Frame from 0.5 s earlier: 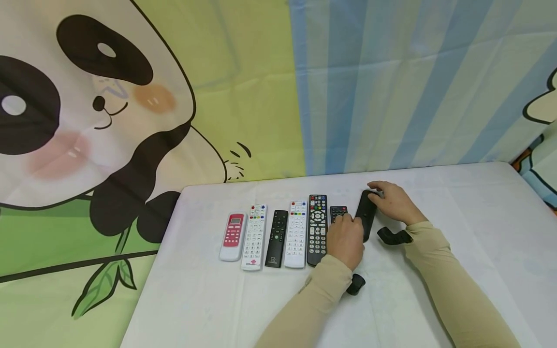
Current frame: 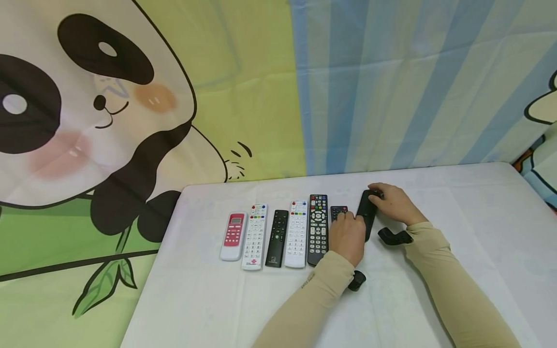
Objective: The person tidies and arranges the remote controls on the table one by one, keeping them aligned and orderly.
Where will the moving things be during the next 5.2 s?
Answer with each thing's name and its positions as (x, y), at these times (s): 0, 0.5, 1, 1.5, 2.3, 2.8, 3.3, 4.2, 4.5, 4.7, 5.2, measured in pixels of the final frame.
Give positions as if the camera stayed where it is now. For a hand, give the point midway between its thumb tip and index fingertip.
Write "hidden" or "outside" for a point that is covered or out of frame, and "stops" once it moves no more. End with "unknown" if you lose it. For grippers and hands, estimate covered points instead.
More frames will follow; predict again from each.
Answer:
left hand: (359, 227) (360, 227) (364, 226) (370, 229) (368, 228) (369, 227) (372, 227) (374, 230) (373, 233) (372, 235) (372, 241)
right hand: (368, 191) (370, 191) (370, 190) (372, 188) (372, 182) (373, 181) (371, 178) (370, 183) (370, 184) (370, 186) (367, 192)

